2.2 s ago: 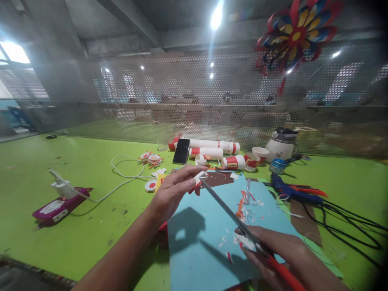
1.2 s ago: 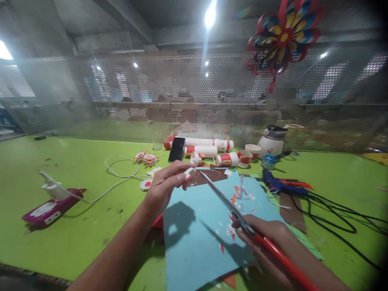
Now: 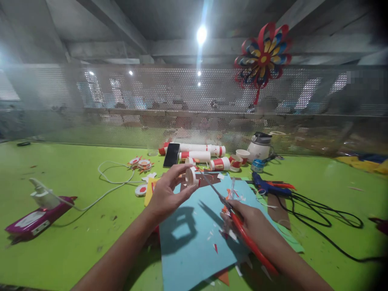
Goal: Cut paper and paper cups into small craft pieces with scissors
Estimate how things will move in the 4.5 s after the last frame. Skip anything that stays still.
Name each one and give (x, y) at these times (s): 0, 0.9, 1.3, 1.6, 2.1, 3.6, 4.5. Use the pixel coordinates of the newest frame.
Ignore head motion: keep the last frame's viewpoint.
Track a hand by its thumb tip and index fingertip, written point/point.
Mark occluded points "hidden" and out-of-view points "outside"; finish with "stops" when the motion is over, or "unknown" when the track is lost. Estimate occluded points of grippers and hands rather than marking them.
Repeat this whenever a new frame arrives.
red-handled scissors: (232, 213) (220, 217) (221, 216) (219, 214) (226, 207) stops
cut paper cup bottom: (191, 176) (192, 183) (194, 186) (191, 185) (197, 190) (129, 202) (133, 205)
left hand: (195, 185)/(193, 167) (191, 180)/(196, 174) (193, 185)/(198, 179) (190, 179)/(196, 177) (192, 183)/(199, 184) (130, 191)/(128, 188) (120, 187)/(120, 187)
right hand: (227, 214)/(223, 215) (219, 219)/(224, 217) (219, 222)/(222, 214) (216, 219)/(221, 210) (220, 212)/(224, 204) stops

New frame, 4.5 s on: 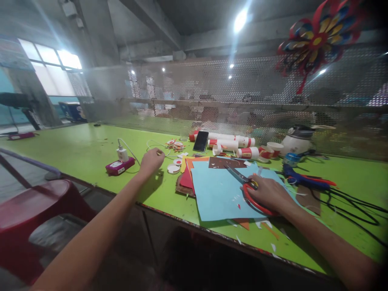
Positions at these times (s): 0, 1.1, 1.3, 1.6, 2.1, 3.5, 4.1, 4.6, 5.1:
red-handled scissors: (248, 184) (282, 162) (281, 160) (284, 161) (282, 162) (282, 178) (279, 185) stops
light blue paper sheet: (229, 192) (243, 187) (243, 187) (243, 183) (237, 180) (226, 180) (225, 179) (227, 181) (217, 167)
stack of colored paper sheets: (227, 193) (236, 190) (236, 189) (239, 187) (236, 187) (232, 189) stops
left hand: (166, 154)/(165, 155) (242, 226)/(247, 202) (239, 219)/(242, 202) (226, 204)/(231, 205) (211, 186)/(214, 192) (199, 166)/(193, 157) (203, 168)/(199, 161) (205, 172)/(202, 171) (195, 169)/(191, 169)
right hand: (245, 185)/(249, 182) (274, 159)/(277, 157) (274, 158)/(278, 157) (276, 157)/(280, 157) (274, 159)/(277, 158) (284, 182)/(286, 179) (268, 170)/(271, 167) unknown

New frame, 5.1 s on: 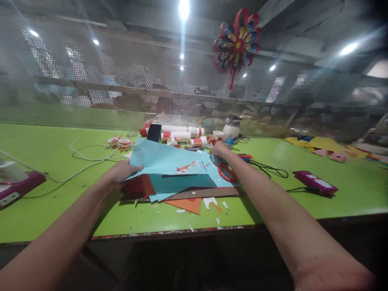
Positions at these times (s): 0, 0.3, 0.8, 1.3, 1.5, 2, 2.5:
light blue paper sheet: (170, 162) (170, 169) stops

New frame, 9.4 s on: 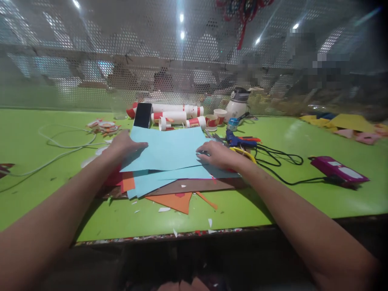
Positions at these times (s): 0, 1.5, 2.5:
right hand: (197, 157)/(197, 154) (220, 194)/(225, 200) (211, 196)/(214, 203)

